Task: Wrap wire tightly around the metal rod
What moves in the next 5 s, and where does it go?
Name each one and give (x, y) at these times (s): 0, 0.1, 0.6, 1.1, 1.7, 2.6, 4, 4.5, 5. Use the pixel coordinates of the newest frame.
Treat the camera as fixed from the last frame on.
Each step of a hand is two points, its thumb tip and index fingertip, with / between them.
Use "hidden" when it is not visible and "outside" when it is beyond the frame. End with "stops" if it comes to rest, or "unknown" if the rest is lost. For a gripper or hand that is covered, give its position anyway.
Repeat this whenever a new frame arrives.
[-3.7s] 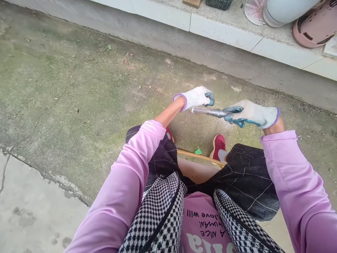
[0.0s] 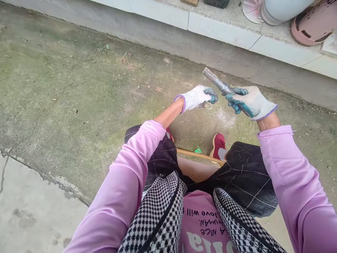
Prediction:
thick metal rod with wire coil: (224, 88) (224, 88) (217, 114) (223, 101) (233, 80) (249, 86) (246, 114) (254, 113) (258, 112)
thin wooden stick wound with wire: (202, 105) (202, 104) (200, 109) (199, 114) (215, 89) (203, 115) (191, 128) (188, 126) (188, 128)
left hand: (215, 102)/(218, 99) (214, 102)/(215, 101) (208, 107)/(206, 108) (210, 111)/(210, 110) (208, 101)/(215, 86) (216, 101)/(211, 106) (201, 119)/(199, 117) (194, 115)/(193, 116) (194, 116)/(192, 115)
right hand: (219, 96)/(223, 97) (219, 96)/(223, 97) (224, 122)/(224, 119) unknown

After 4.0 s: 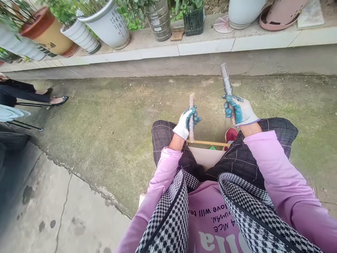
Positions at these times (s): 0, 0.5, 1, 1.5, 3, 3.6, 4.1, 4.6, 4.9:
thick metal rod with wire coil: (229, 91) (235, 89) (239, 87) (243, 85) (255, 82) (258, 81) (264, 79) (270, 79) (274, 78)
thin wooden stick wound with wire: (191, 117) (189, 117) (189, 118) (189, 119) (182, 118) stops
left hand: (196, 107)/(195, 107) (191, 106)/(191, 107) (191, 107)/(190, 107) (192, 109)/(188, 110) (180, 100)/(181, 103) (188, 109)/(183, 107) (191, 110)/(183, 110) (184, 105)/(182, 109) (185, 107)/(181, 110)
right hand: (222, 97)/(225, 97) (226, 92)/(228, 95) (230, 90)/(232, 93) (233, 90)/(235, 91) (246, 87)/(247, 87) (249, 83)/(249, 87) (256, 80)/(256, 85) (259, 80)/(260, 85) (262, 81)/(262, 85)

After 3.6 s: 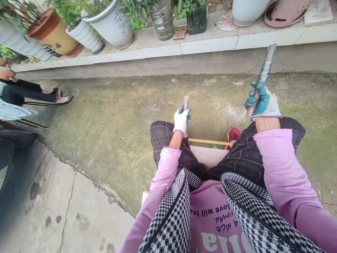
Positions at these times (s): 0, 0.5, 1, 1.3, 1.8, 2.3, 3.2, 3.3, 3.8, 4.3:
thick metal rod with wire coil: (262, 79) (269, 77) (275, 76) (279, 75) (285, 73) (289, 74) (300, 73) (301, 73) (308, 73) (313, 75)
thin wooden stick wound with wire: (185, 115) (186, 117) (183, 116) (184, 117) (181, 117) (179, 117) (177, 116) (176, 116) (174, 118) (171, 117)
left hand: (190, 107)/(186, 106) (193, 108)/(186, 109) (186, 104)/(184, 108) (187, 106)/(184, 109) (186, 106)/(181, 110) (185, 105)/(180, 110) (177, 106)/(177, 109) (178, 106)/(176, 110) (174, 106)/(176, 107) (171, 102)/(172, 107)
right hand: (252, 81)/(253, 85) (260, 78)/(260, 83) (264, 78)/(264, 83) (267, 79)/(266, 82) (274, 78)/(273, 82) (278, 76)/(277, 81) (290, 81)/(286, 80) (288, 82)/(286, 81) (295, 83)/(293, 81) (303, 82)/(298, 82)

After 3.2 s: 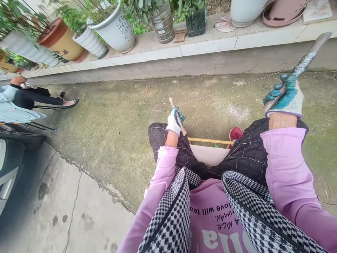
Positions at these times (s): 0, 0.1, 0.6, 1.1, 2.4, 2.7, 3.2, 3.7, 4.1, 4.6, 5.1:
thick metal rod with wire coil: (298, 71) (299, 71) (306, 71) (311, 72) (257, 72) (230, 67) (212, 65) (215, 65) (207, 91) (213, 98) (210, 75)
thin wooden stick wound with wire: (178, 117) (177, 116) (176, 118) (172, 118) (203, 125) (203, 125) (203, 125) (203, 125) (203, 125) (200, 125) (200, 123)
left hand: (178, 106)/(178, 109) (179, 106)/(176, 110) (174, 107)/(176, 107) (171, 102)/(173, 108) (190, 108)/(187, 107) (205, 83)/(204, 77) (208, 71)/(208, 69) (209, 77)/(209, 78) (203, 90)/(204, 91) (200, 94)/(201, 96) (204, 88)/(208, 89)
right hand: (288, 78)/(284, 78) (287, 80)/(284, 78) (294, 81)/(291, 78) (302, 79)/(296, 79) (246, 78)/(248, 80) (223, 77)/(231, 76) (210, 75)/(214, 73) (212, 75)/(217, 74) (211, 94)/(214, 96) (220, 101)/(223, 101) (208, 81)/(213, 83)

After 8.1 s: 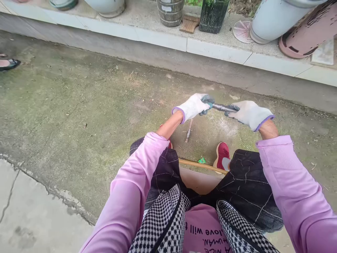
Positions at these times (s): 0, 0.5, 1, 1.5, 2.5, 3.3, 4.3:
thick metal rod with wire coil: (221, 108) (225, 97) (220, 112) (215, 119) (221, 99) (221, 99) (214, 98)
thin wooden stick wound with wire: (189, 131) (190, 132) (190, 132) (189, 134) (195, 134) stops
left hand: (209, 108)/(213, 106) (224, 100)/(221, 100) (214, 112)/(215, 113) (207, 117)/(207, 119) (219, 108)/(223, 109) (217, 111)/(219, 112) (217, 97)/(215, 93)
right hand: (227, 115)/(228, 116) (223, 107)/(227, 107) (223, 123)/(221, 121) (217, 125)/(221, 126) (221, 109)/(223, 110) (219, 108)/(223, 110) (216, 110)/(222, 114)

